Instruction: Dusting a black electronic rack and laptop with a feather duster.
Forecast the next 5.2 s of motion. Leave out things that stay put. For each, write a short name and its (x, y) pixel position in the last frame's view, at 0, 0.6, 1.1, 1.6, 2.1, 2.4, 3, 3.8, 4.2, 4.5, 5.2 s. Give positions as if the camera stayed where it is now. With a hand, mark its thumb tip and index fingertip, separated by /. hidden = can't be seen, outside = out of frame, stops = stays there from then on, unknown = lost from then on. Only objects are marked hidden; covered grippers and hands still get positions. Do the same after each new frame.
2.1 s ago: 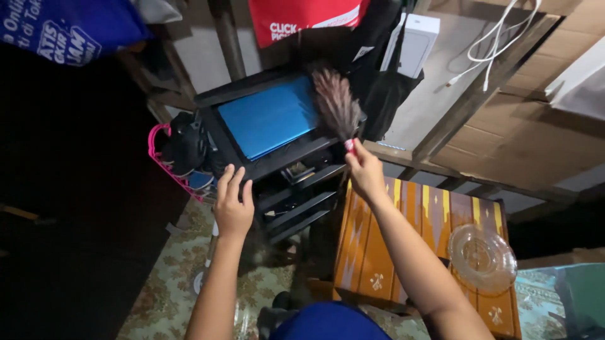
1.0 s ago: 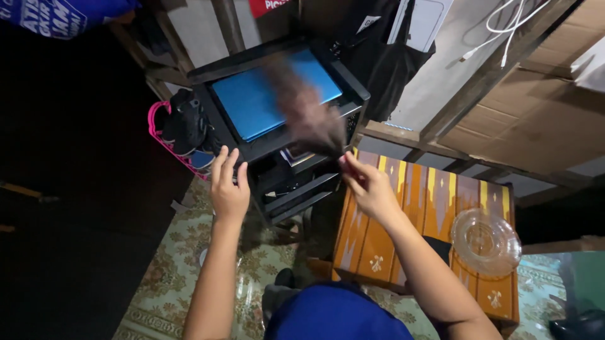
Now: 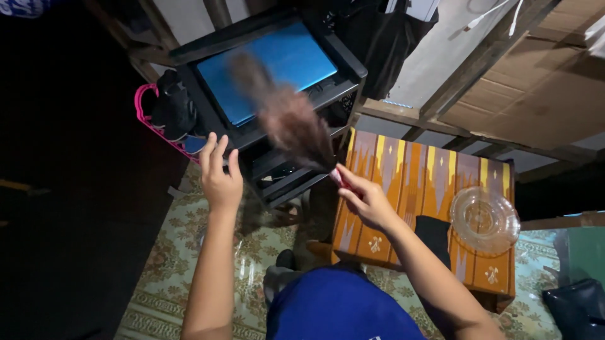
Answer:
brown feather duster with red handle: (293, 125) (283, 155) (302, 147) (327, 124) (275, 171) (307, 149) (314, 144) (290, 138) (314, 153) (321, 162) (300, 157)
left hand: (234, 151)/(224, 137) (231, 152)/(221, 137) (231, 153)/(221, 138) (231, 153)/(222, 138) (243, 168)/(220, 146) (270, 216)/(251, 191) (286, 223)/(277, 197) (296, 227)/(289, 203) (300, 228)/(295, 204) (314, 222)/(311, 197) (309, 218)/(303, 194)
right hand: (343, 189)/(343, 163) (305, 194)/(298, 186) (317, 180)/(316, 175) (344, 159)/(341, 171) (310, 188)/(306, 184) (325, 182)/(325, 179) (340, 175)/(339, 174) (302, 156)/(300, 157) (317, 161)/(314, 163) (329, 163)/(326, 167) (338, 174)/(336, 170)

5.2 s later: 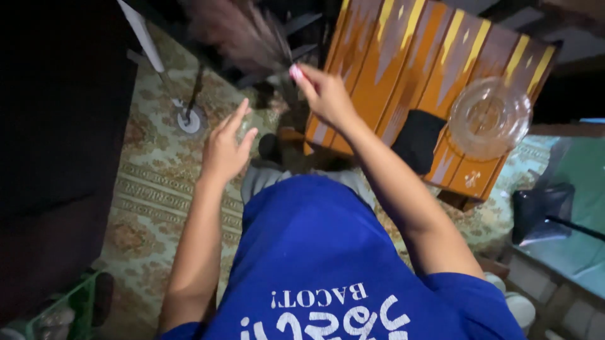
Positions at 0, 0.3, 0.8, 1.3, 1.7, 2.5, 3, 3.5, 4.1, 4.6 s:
brown feather duster with red handle: (246, 38) (313, 32) outside outside outside outside (267, 66) (208, 37) (209, 7) (185, 11)
left hand: (254, 130)/(245, 97) (240, 128)/(229, 97) (210, 113)/(198, 78) (166, 120)/(147, 82) (163, 124)/(142, 87) (186, 115)/(174, 78) (178, 124)/(163, 89) (181, 125)/(166, 92) stops
right hand: (299, 72)/(300, 65) (341, 102)/(340, 108) (343, 30)/outside outside (238, 15)/outside (280, 71)/(279, 29) (312, 124)/(312, 108) (243, 74)/(243, 70) (249, 43)/(240, 45) (224, 40)/(230, 36)

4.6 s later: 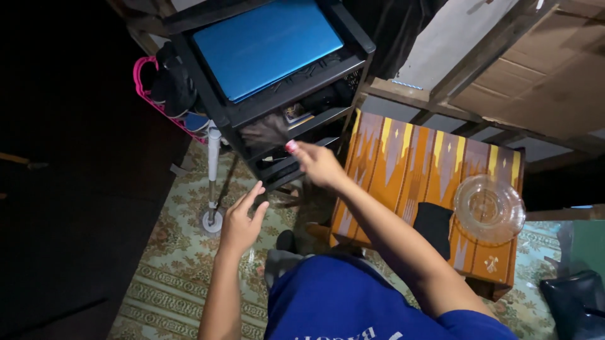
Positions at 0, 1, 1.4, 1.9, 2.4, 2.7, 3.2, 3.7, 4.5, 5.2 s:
brown feather duster with red handle: (269, 131) (282, 155) (348, 176) (305, 161) (347, 146) (322, 174) (326, 135) (349, 130) (339, 168) (324, 154)
left hand: (266, 204)/(260, 182) (268, 207)/(262, 185) (270, 210)/(264, 188) (277, 220)/(272, 199) (277, 222)/(271, 202) (285, 217)/(280, 196) (278, 222)/(273, 201) (276, 226)/(269, 206) (286, 219)/(282, 199) (288, 220)/(287, 199)
right hand: (295, 147)/(294, 145) (311, 182)/(311, 177) (374, 207)/(377, 197) (328, 169)/(333, 173) (362, 173)/(364, 176) (352, 195)/(354, 196) (332, 143)/(332, 157) (350, 145)/(350, 159) (364, 198)/(366, 200) (355, 178)/(357, 178)

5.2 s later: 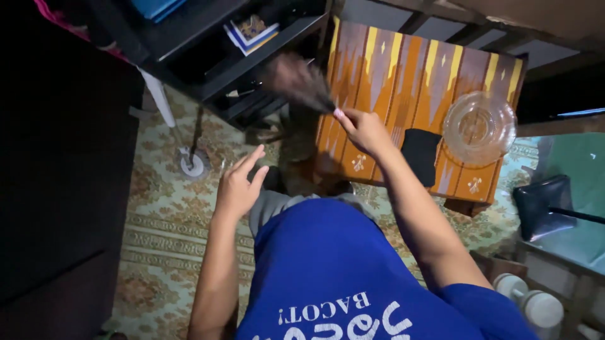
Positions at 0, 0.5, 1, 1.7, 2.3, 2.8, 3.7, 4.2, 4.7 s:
brown feather duster with red handle: (302, 85) (332, 25) (220, 71) (282, 28) (291, 26) (346, 46) outside outside outside
left hand: (265, 169)/(261, 146) (257, 166)/(252, 142) (241, 169)/(234, 147) (234, 146)/(223, 121) (217, 134)/(194, 104) (210, 147)/(189, 120) (206, 143)/(186, 115) (219, 143)/(204, 115) (232, 140)/(221, 111)
right hand: (341, 113)/(344, 112) (360, 77)/(352, 76) (259, 101)/(254, 92) (305, 76)/(296, 82) (305, 74)/(302, 76) (424, 102)/(413, 94) (281, 9)/outside (326, 82)/(325, 48) (342, 89)/(341, 52)

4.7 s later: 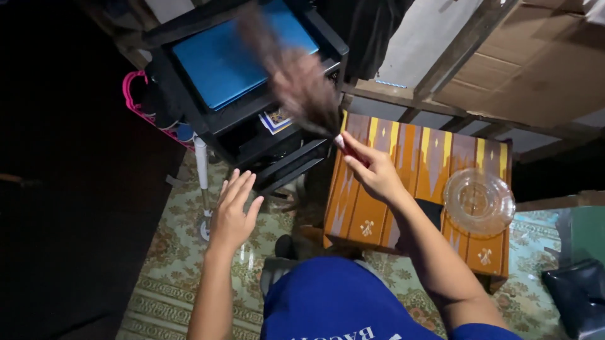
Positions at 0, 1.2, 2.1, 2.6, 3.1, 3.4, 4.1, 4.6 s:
brown feather duster with red handle: (302, 90) (287, 138) (341, 101) (315, 127) (291, 166) (341, 177) (302, 173) (351, 174)
left hand: (260, 199)/(254, 176) (251, 215)/(243, 195) (257, 211)/(250, 191) (261, 212)/(255, 191) (259, 212)/(253, 193) (260, 215)/(254, 195) (260, 228)/(253, 210) (275, 222)/(272, 204)
right hand: (348, 160)/(346, 134) (306, 166)/(306, 162) (350, 135)/(343, 139) (333, 167)/(333, 159) (335, 197)/(336, 191) (366, 202)/(371, 203) (320, 190)/(329, 195) (391, 206)/(393, 213)

